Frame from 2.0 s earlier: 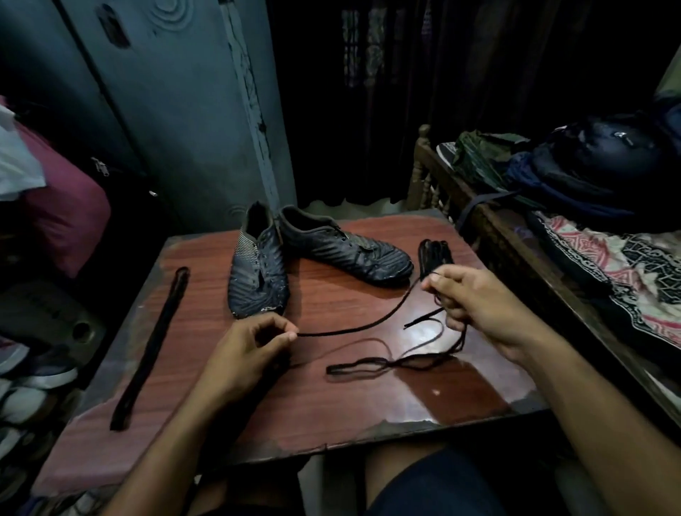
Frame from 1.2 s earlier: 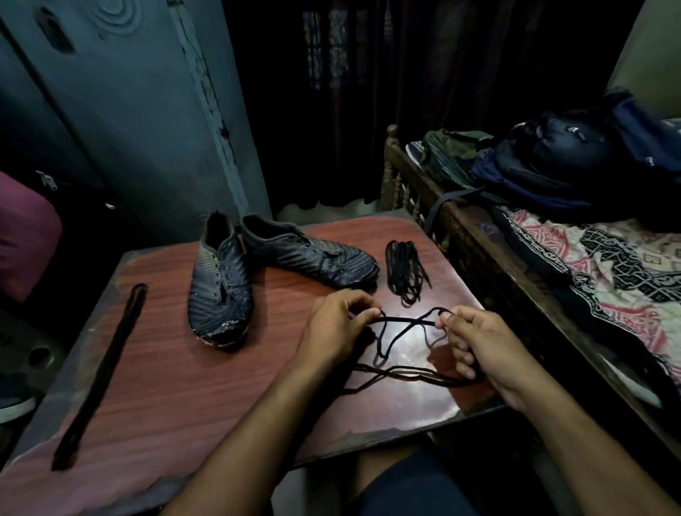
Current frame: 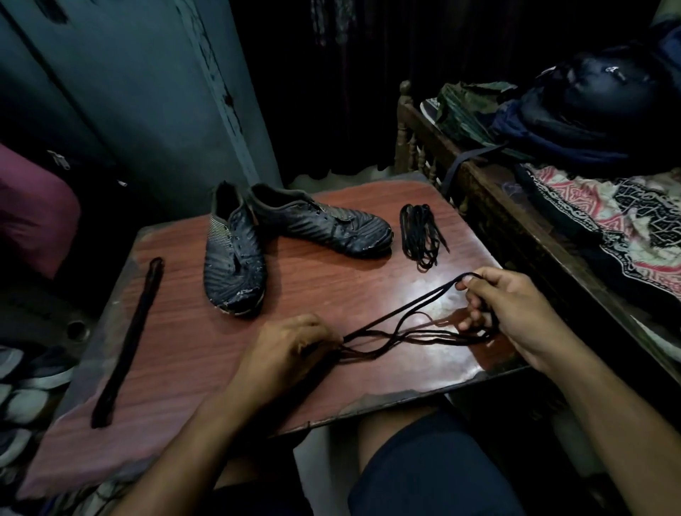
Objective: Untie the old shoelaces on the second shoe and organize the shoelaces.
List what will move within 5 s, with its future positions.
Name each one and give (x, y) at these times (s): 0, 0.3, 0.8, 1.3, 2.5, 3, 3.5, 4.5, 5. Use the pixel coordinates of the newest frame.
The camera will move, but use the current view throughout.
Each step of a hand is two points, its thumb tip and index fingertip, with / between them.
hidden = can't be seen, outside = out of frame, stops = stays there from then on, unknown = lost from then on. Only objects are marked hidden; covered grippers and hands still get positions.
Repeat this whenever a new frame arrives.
black shoelace: (404, 328) (400, 330) (376, 321) (363, 317) (358, 322) (345, 315) (147, 323) (132, 319) (141, 323)
dark grey sports shoe: (233, 253) (233, 253) (233, 253) (233, 253) (233, 253) (233, 253) (233, 253) (233, 253) (218, 264)
left hand: (339, 346)/(338, 343) (328, 352)/(329, 348) (293, 365)/(297, 356) (280, 362)/(283, 359) (276, 360)/(274, 358) (261, 362)/(254, 366) (91, 441)/(90, 418) (116, 405)/(111, 398) (222, 311)/(206, 277)
right hand: (463, 278)/(456, 289) (470, 287)/(465, 282) (454, 290)/(449, 290) (447, 273)/(455, 259) (448, 299)/(441, 295) (437, 281)/(429, 276) (218, 233)/(209, 234) (168, 257)/(160, 255) (199, 243)/(194, 227)

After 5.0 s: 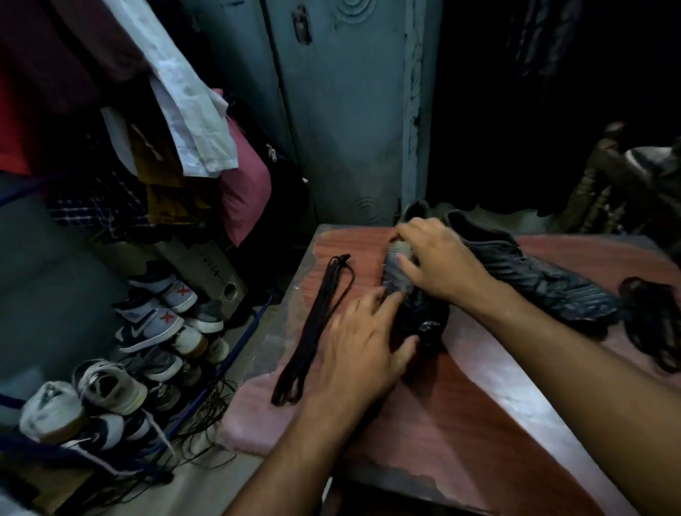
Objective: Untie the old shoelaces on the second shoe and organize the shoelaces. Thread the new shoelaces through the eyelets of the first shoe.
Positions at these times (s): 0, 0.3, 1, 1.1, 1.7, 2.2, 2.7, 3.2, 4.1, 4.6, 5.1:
dark grey sports shoe: (413, 285) (418, 272) (509, 315) (517, 312) (580, 343) stops
dark grey sports shoe: (537, 277) (501, 262) (565, 324) (570, 326) (571, 339) stops
black shoelace: (658, 322) (658, 322) (658, 322) (658, 322) (658, 322) outside outside outside outside outside outside
left hand: (414, 338)/(397, 294) (468, 335)/(445, 292) (515, 413)/(519, 349) (516, 405)/(522, 341) outside outside outside outside outside outside outside
right hand: (397, 258)/(394, 241) (528, 320)/(542, 270) (530, 415)/(558, 343) (536, 419)/(556, 340) outside outside outside outside outside outside outside

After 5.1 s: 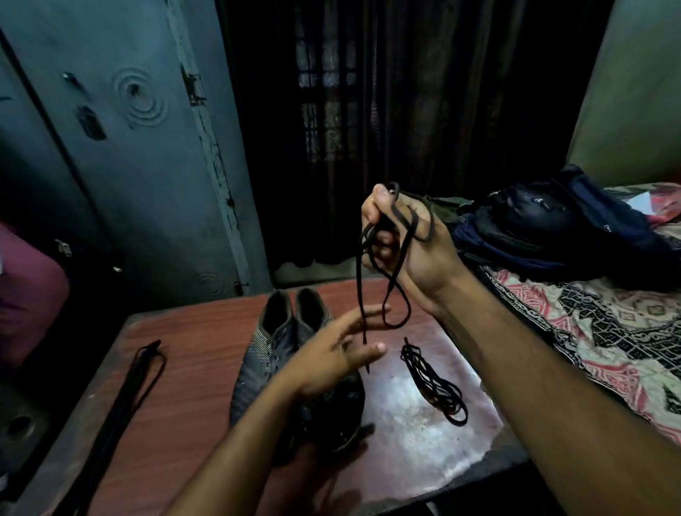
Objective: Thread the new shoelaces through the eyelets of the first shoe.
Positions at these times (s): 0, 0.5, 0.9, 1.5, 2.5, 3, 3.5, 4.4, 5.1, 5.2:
black shoelace: (389, 255) (341, 353) (337, 374) (310, 353) (281, 405) (306, 410) (285, 414) (314, 391) (311, 342) (312, 342)
black shoelace: (435, 385) (435, 385) (435, 385) (385, 310) (347, 344) stops
left hand: (383, 349)/(389, 315) (321, 301)/(367, 317) (308, 312)/(346, 331) (296, 299)/(320, 315) (200, 361)/(220, 354) (201, 373)/(192, 368) (207, 379)/(197, 356) (307, 397)/(316, 392) (224, 342)/(230, 344) (221, 343)/(228, 342)
right hand: (372, 189)/(377, 223) (331, 337)/(327, 324) (385, 331)/(372, 312) (375, 338)/(383, 315) (315, 399)/(314, 387) (363, 346)/(355, 343) (292, 424)/(294, 419) (307, 349)/(310, 351) (395, 336)/(388, 342) (397, 341)/(391, 348)

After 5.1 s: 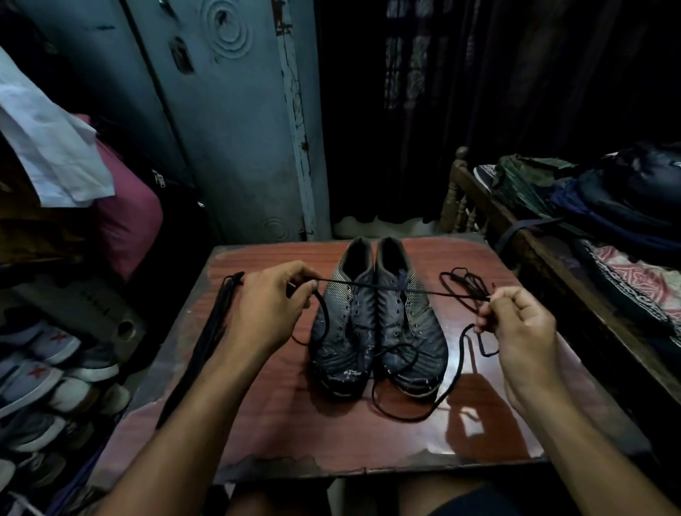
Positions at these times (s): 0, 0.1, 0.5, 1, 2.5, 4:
black shoelace: (394, 293) (394, 293) (381, 336) (380, 335) (419, 222) (392, 302)
left hand: (313, 280)/(320, 281) (309, 280)/(317, 280) (331, 296)/(328, 288) (346, 324)/(340, 321) (312, 213)/(311, 213) (308, 322)/(302, 325)
right hand: (493, 298)/(489, 303) (494, 304)/(489, 310) (393, 346)/(392, 336) (399, 345)/(403, 353) (435, 216)/(432, 249) (464, 280)/(466, 288)

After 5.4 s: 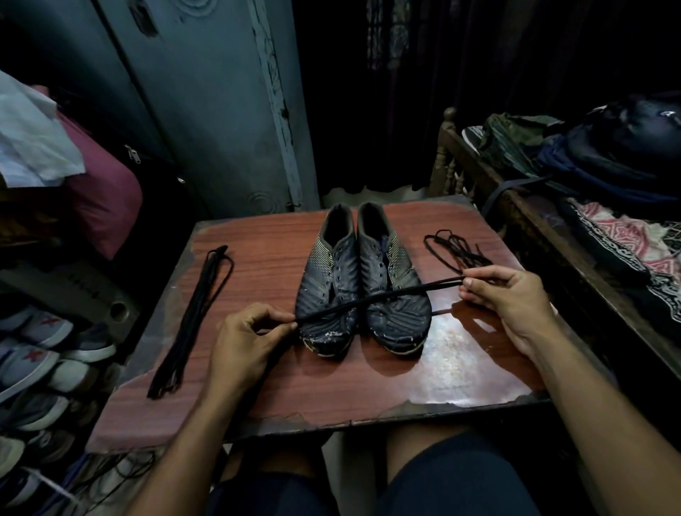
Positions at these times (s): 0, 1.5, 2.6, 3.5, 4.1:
dark grey sports shoe: (392, 281) (392, 281) (399, 259) (391, 228) (391, 228)
black shoelace: (378, 298) (376, 296) (368, 274) (375, 283) (373, 281)
left hand: (294, 328)/(291, 323) (282, 325)/(280, 324) (310, 254)/(307, 250) (355, 265)/(362, 256) (349, 299)/(334, 244)
right hand: (465, 284)/(465, 275) (467, 283)/(467, 275) (406, 327)/(395, 301) (367, 266)/(358, 254) (365, 244)/(358, 237)

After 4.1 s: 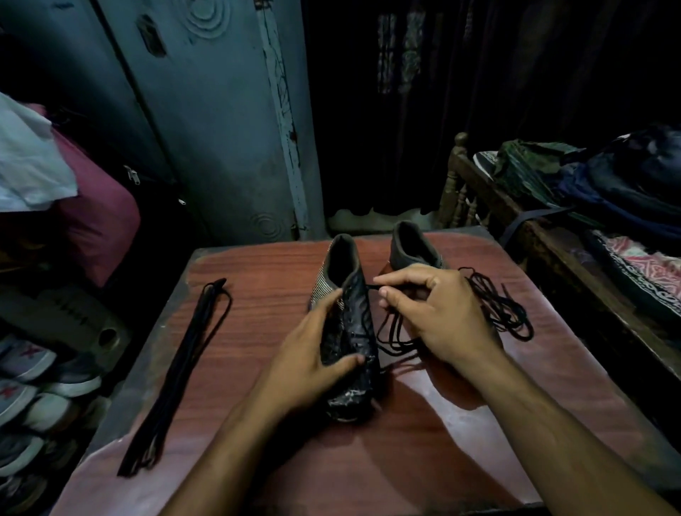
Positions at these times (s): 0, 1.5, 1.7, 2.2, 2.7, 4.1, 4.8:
dark grey sports shoe: (347, 325) (323, 278) stops
black shoelace: (394, 335) (351, 286) (352, 285) (350, 285) (354, 298) (353, 313) (349, 296)
left hand: (364, 354)/(347, 287) (323, 271)/(325, 259) (321, 271)/(319, 255) (322, 272)/(320, 262) (326, 304)/(331, 277) (319, 308)/(325, 295) (325, 299)/(329, 281)
right hand: (384, 290)/(376, 282) (333, 271)/(330, 267) (332, 273)/(327, 266) (336, 270)/(332, 267) (345, 273)/(339, 273) (338, 286)/(335, 286) (336, 293)/(329, 263)

